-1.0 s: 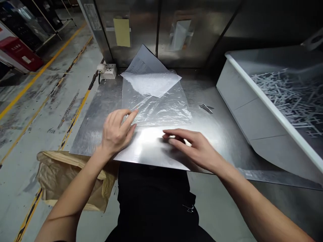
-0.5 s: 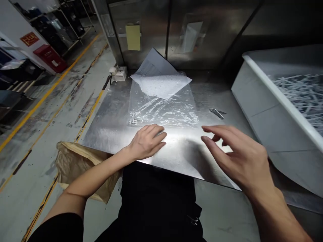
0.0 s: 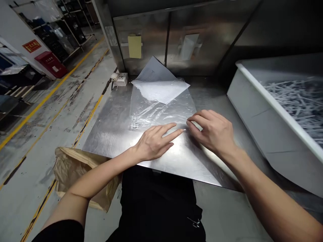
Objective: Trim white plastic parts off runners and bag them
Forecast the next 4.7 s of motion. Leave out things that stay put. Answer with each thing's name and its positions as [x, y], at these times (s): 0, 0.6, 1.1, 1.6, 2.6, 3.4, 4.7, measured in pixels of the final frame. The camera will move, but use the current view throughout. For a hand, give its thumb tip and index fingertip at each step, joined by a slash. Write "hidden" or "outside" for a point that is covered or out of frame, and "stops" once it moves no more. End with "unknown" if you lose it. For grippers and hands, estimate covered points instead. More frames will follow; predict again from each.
white plastic runner: hidden hidden hidden outside outside [314, 107] hidden
left hand: [173, 142]/[181, 131] [197, 136]/[215, 115] [196, 136]/[211, 114] [193, 136]/[210, 115] [192, 136]/[208, 115] [192, 137]/[207, 118] [186, 136]/[194, 138]
right hand: [189, 120]/[189, 122] outside [321, 145]/[320, 144] outside outside outside [286, 107]/[282, 102]

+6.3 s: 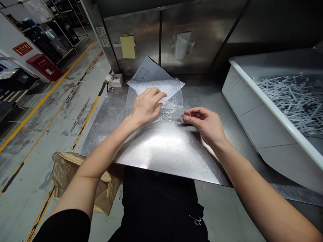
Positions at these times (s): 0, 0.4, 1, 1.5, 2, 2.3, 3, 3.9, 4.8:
clear plastic bag of white parts: [161, 104] [153, 101] [152, 103] [155, 105] [155, 105] [155, 105] [155, 105] [153, 102] [154, 102]
left hand: [161, 101]/[166, 98] [183, 101]/[181, 105] [179, 99]/[179, 103] [183, 145]/[185, 138] [183, 145]/[180, 129] [183, 146]/[181, 129] [173, 128]/[171, 110] [150, 114]/[154, 99] [157, 116]/[155, 100]
right hand: [182, 117]/[186, 113] [186, 115]/[187, 106] [180, 114]/[184, 104] [188, 112]/[186, 104] [169, 107]/[168, 108] [175, 94]/[173, 98] [184, 119]/[185, 103] [144, 106]/[141, 102] [132, 100]/[133, 96]

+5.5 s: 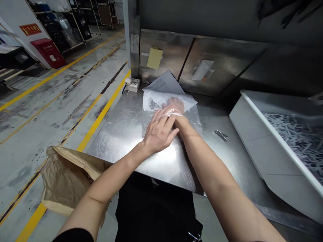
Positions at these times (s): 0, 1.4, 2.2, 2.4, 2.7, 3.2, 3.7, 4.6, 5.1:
clear plastic bag of white parts: [171, 112] [173, 118] stops
white plastic runner: hidden hidden hidden hidden [317, 154] [306, 151] [308, 146] hidden hidden
left hand: [178, 128]/[178, 111] [182, 150]/[187, 139] [179, 166]/[184, 158] [179, 165]/[183, 157] [177, 165]/[182, 159] [176, 163]/[183, 157] [176, 162]/[180, 156] stops
right hand: [162, 104]/[165, 101] outside/[313, 167] unknown

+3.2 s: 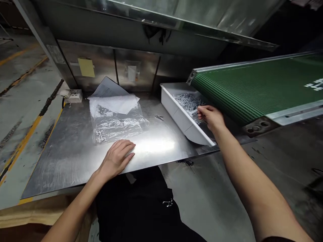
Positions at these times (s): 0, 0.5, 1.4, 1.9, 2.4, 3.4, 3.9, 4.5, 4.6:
metal clippers: [159, 118] [159, 118] [159, 118] [159, 118] [159, 118] [159, 118] [159, 118] [152, 129] [143, 136]
white plastic runner with parts: hidden hidden hidden hidden hidden [143, 153] [134, 146] [133, 146] [132, 143]
left hand: [133, 153]/[137, 145] [133, 152]/[135, 146] [133, 152]/[136, 146] [133, 151]/[136, 144] [133, 151]/[137, 145] [144, 153]/[146, 156] [129, 148]/[131, 148] [127, 144]/[127, 146] [128, 144]/[127, 146]
right hand: [195, 106]/[199, 109] [197, 105]/[197, 110] [200, 125]/[200, 126] unknown

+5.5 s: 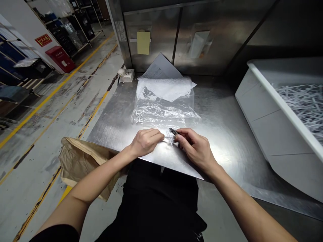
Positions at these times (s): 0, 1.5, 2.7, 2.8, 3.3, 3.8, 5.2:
white plastic runner with parts: [171, 140] [169, 137] [170, 138] [169, 138] [172, 135] [172, 136] [169, 129]

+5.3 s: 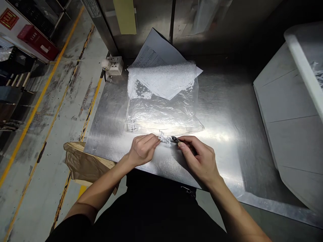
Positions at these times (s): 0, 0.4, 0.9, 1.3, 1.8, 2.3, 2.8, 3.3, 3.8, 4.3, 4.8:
left hand: [158, 141]/[160, 144] [156, 139]/[162, 139] [155, 138]/[161, 138] [155, 138]/[161, 137] [157, 135]/[161, 135] [155, 135]/[159, 135] [155, 136]/[160, 137] [156, 136]/[159, 137] [157, 137]/[159, 138] [159, 140]/[162, 141] [161, 144]/[164, 145]

